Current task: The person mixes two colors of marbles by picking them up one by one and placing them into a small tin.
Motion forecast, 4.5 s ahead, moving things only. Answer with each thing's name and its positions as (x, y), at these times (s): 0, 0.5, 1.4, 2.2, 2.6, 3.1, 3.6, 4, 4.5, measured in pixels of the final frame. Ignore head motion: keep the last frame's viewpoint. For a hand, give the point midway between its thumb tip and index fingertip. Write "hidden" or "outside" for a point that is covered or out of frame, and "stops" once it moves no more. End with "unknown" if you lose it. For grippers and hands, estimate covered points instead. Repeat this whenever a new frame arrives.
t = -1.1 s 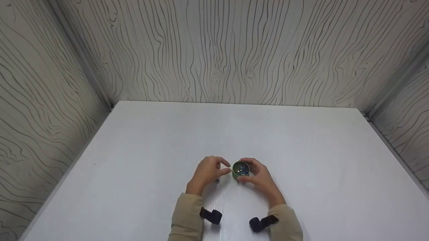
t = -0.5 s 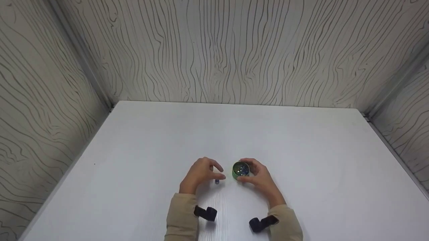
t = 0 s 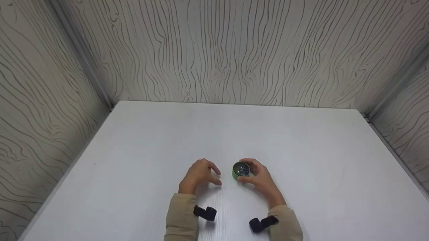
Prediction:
small dark glass marble: (217, 181) (217, 181) (222, 177) (233, 171) (236, 168) (238, 167) (238, 167) (238, 167) hidden
left hand: (226, 185) (223, 188) (228, 183) (238, 177) (241, 174) stops

